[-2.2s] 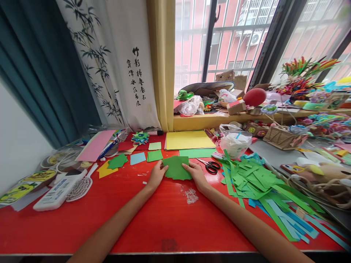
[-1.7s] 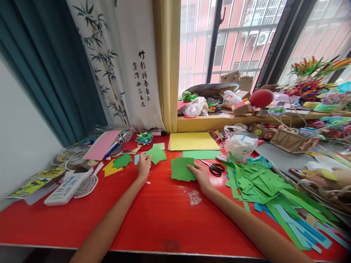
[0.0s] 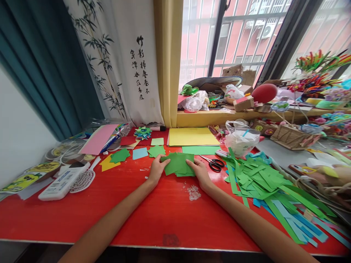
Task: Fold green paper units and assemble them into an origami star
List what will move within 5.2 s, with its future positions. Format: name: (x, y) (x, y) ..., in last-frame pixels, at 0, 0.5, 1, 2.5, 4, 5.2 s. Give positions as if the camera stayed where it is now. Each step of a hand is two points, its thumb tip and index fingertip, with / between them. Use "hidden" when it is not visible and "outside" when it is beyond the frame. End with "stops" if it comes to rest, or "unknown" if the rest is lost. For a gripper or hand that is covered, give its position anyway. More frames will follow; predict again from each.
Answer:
left hand: (170, 159)/(168, 158) (169, 158)/(165, 156) (170, 160)/(166, 155) (177, 165)/(171, 150) (176, 171)/(177, 161) (174, 160)/(175, 162)
right hand: (189, 160)/(184, 159) (190, 160)/(185, 159) (188, 161)/(184, 158) (181, 168)/(179, 157) (183, 167)/(181, 160) (189, 166)/(181, 165)

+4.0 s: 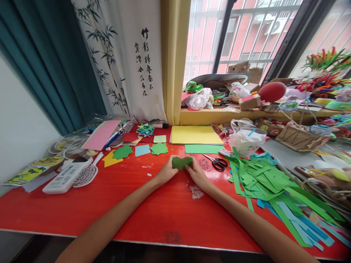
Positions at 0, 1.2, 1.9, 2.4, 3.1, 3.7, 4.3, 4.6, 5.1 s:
left hand: (179, 169)/(180, 159) (177, 158)/(178, 160) (178, 164)/(177, 155) (176, 166)/(176, 152) (177, 164)/(174, 152) (181, 164)/(179, 160) (179, 160)/(176, 159) (179, 161)/(177, 155) (179, 160)/(177, 156)

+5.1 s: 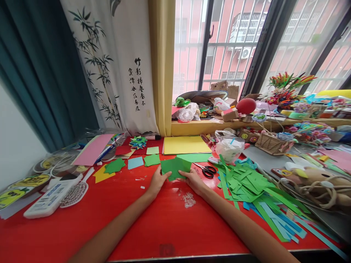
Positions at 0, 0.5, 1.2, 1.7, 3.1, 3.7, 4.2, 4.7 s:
left hand: (172, 171)/(169, 166) (170, 170)/(171, 170) (170, 171)/(168, 175) (168, 169)/(164, 174) (166, 168)/(163, 164) (163, 169)/(167, 166) (169, 170)/(167, 172) (168, 169)/(165, 170)
right hand: (181, 170)/(178, 167) (178, 172)/(175, 166) (177, 174)/(173, 165) (179, 171)/(174, 166) (181, 169)/(176, 168) (189, 165)/(189, 167) (182, 169)/(178, 166) (181, 170)/(180, 166)

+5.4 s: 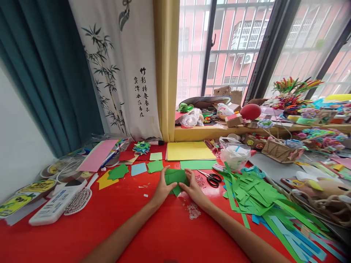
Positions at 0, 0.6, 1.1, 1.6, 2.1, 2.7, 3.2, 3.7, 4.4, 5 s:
left hand: (176, 181)/(171, 168) (174, 184)/(173, 171) (174, 180)/(172, 173) (174, 182)/(176, 179) (173, 184)/(175, 179) (175, 179)/(175, 179) (173, 177)/(172, 175) (170, 175)/(164, 171) (173, 177)/(167, 180) (173, 176)/(172, 177)
right hand: (182, 183)/(184, 170) (184, 182)/(181, 176) (185, 181)/(181, 179) (185, 181)/(185, 172) (184, 183)/(184, 171) (184, 180)/(182, 176) (185, 178)/(184, 179) (187, 178)/(184, 175) stops

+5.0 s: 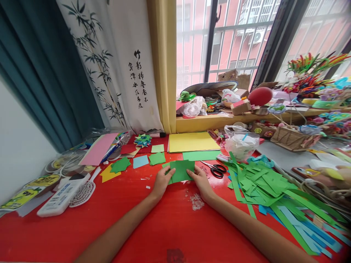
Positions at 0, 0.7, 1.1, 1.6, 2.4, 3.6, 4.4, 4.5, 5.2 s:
left hand: (174, 168)/(174, 168) (172, 167)/(168, 163) (172, 167)/(170, 164) (170, 166)/(168, 165) (173, 169)/(173, 171) (175, 171)/(174, 169) (170, 167)/(170, 165) (170, 169)/(172, 166) (182, 184)/(187, 181)
right hand: (189, 169)/(185, 165) (188, 170)/(186, 167) (188, 169)/(185, 167) (190, 169)/(186, 166) (185, 172)/(184, 167) (186, 172)/(185, 166) (186, 168)/(183, 175) (186, 169)/(181, 173) (188, 168)/(182, 170)

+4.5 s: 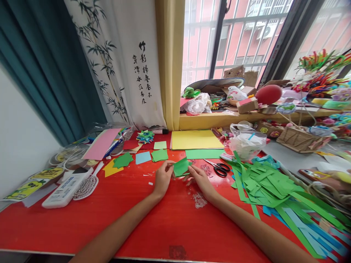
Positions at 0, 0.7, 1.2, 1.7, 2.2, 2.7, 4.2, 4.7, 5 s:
green origami paper sheet: hidden (187, 168) (184, 178) (184, 178) (183, 178) (182, 181) hidden (188, 178) (183, 169)
left hand: (173, 166)/(176, 164) (185, 182)/(190, 179) (182, 170)/(182, 171) (183, 171)/(182, 172) (182, 171)/(180, 173) (181, 169)/(177, 175) (179, 168)/(178, 172) (190, 186)/(191, 170) (173, 169)/(178, 159)
right hand: (189, 167)/(184, 171) (191, 166)/(186, 167) (186, 172)/(182, 174) (187, 171)/(183, 176) (186, 172)/(184, 178) (186, 173)/(186, 180) unknown

